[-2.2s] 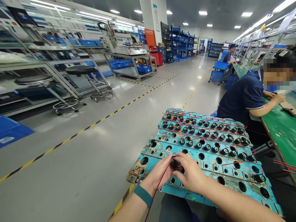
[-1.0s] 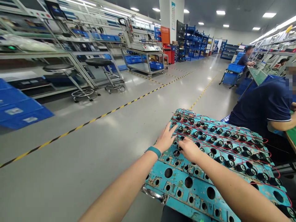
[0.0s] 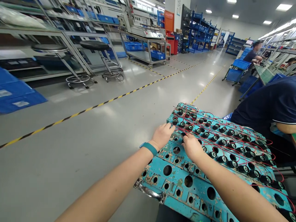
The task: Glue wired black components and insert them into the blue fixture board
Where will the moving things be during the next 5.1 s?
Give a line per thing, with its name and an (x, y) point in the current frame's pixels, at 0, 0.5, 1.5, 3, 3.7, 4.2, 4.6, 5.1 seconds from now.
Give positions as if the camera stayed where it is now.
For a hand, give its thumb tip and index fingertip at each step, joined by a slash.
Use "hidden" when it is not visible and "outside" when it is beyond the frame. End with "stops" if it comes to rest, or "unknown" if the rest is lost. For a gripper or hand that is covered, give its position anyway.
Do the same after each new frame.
black round component with red wire: (184, 140) (184, 141) (184, 141) (193, 145) stops
left hand: (173, 130)/(175, 129) (185, 133)/(184, 129) (181, 129)/(181, 129) (186, 140)/(183, 137) (186, 140)/(185, 136) (187, 141)/(186, 138) unknown
right hand: (182, 143)/(184, 141) (185, 144)/(185, 142) (186, 143)/(187, 143) (204, 143)/(204, 145) (192, 141)/(193, 138) (195, 142)/(195, 138) (202, 146)/(203, 146) outside

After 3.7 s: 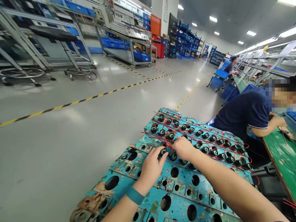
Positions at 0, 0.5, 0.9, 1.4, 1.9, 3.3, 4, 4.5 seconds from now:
black round component with red wire: hidden hidden hidden outside outside (136, 174) (154, 150) (154, 149)
right hand: (173, 152)/(174, 149) (176, 154)/(177, 148) (182, 158)/(184, 158) outside outside (149, 149)/(146, 150) (151, 139)/(153, 133) (155, 146)/(157, 140)

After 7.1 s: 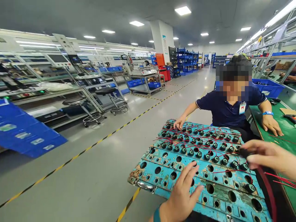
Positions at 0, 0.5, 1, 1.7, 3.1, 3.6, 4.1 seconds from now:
black round component with red wire: hidden (152, 175) (151, 145) (155, 144) hidden hidden (160, 145)
left hand: (197, 187)/(198, 168) (156, 177)/(159, 169) (157, 144)/(156, 144) (160, 143)/(158, 142) unknown

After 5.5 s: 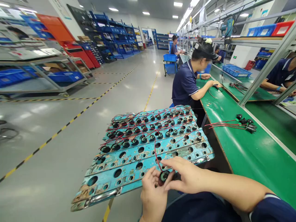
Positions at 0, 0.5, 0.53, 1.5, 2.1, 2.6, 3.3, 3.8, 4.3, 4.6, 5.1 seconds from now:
black round component with red wire: (164, 177) (183, 157) (184, 156) (194, 139) (193, 139) (193, 139) hidden hidden hidden hidden hidden
black round component with red wire: hidden hidden hidden hidden hidden hidden hidden hidden (261, 142) outside outside
left hand: (170, 174)/(155, 167) (183, 158)/(176, 144) (183, 159)/(178, 143) (178, 141)/(181, 138) (187, 143)/(190, 135) (237, 181)/(236, 182) (272, 195)/(274, 178) (248, 138)/(250, 130) (263, 150)/(264, 145) outside outside
right hand: (166, 190)/(160, 164) (182, 164)/(178, 157) (183, 163)/(179, 156) (194, 143)/(191, 133) (216, 143)/(206, 142) (267, 185)/(271, 203) (274, 185)/(268, 185) (271, 185)/(274, 175) (276, 186)/(279, 177) outside outside

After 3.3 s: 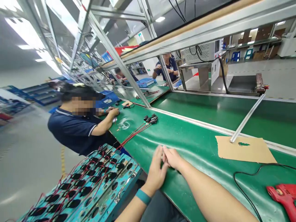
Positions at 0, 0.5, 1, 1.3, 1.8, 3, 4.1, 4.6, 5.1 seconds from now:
black round component with red wire: hidden hidden (159, 127) (179, 147) (195, 163) (165, 193) (167, 190) hidden hidden
red hot glue gun: (284, 196) (284, 196) (284, 196) (284, 196) (284, 196) (284, 196) (284, 196) (285, 193) outside
left hand: (163, 159)/(160, 147) (151, 132)/(149, 125) (163, 130)/(163, 127) (180, 152)/(183, 149) (184, 159)/(187, 161) (167, 192)/(170, 201) (171, 180)/(175, 192) unknown
right hand: (158, 153)/(161, 155) (165, 152)/(169, 142) (168, 150)/(170, 141) (178, 162)/(179, 148) (192, 166)/(192, 160) (170, 181)/(168, 190) (174, 183)/(174, 186) (281, 204)/(293, 201) (292, 206)/outside

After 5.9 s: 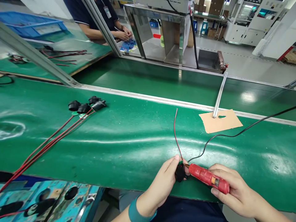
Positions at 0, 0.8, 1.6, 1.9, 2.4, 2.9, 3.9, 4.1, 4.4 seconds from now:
black round component with red wire: (180, 172) (170, 171) (209, 126) (210, 126) (210, 127) (211, 127) (189, 134) (166, 154) (150, 171)
red hot glue gun: (209, 178) (222, 122) (234, 126) (239, 128) (241, 129) (258, 129) (244, 134) (213, 149) (180, 171)
brown cardboard piece with a hole: (221, 120) (221, 120) (232, 124) (231, 124) (231, 125) stops
left hand: (181, 154)/(188, 166) (169, 153)/(174, 161) (214, 112)/(213, 123) (216, 112)/(213, 125) (217, 112)/(213, 124) (217, 113)/(213, 124) (189, 118)/(192, 129) (165, 135)/(173, 145) (144, 152)/(159, 160)
right hand: (213, 190)/(207, 184) (221, 126)/(222, 133) unknown

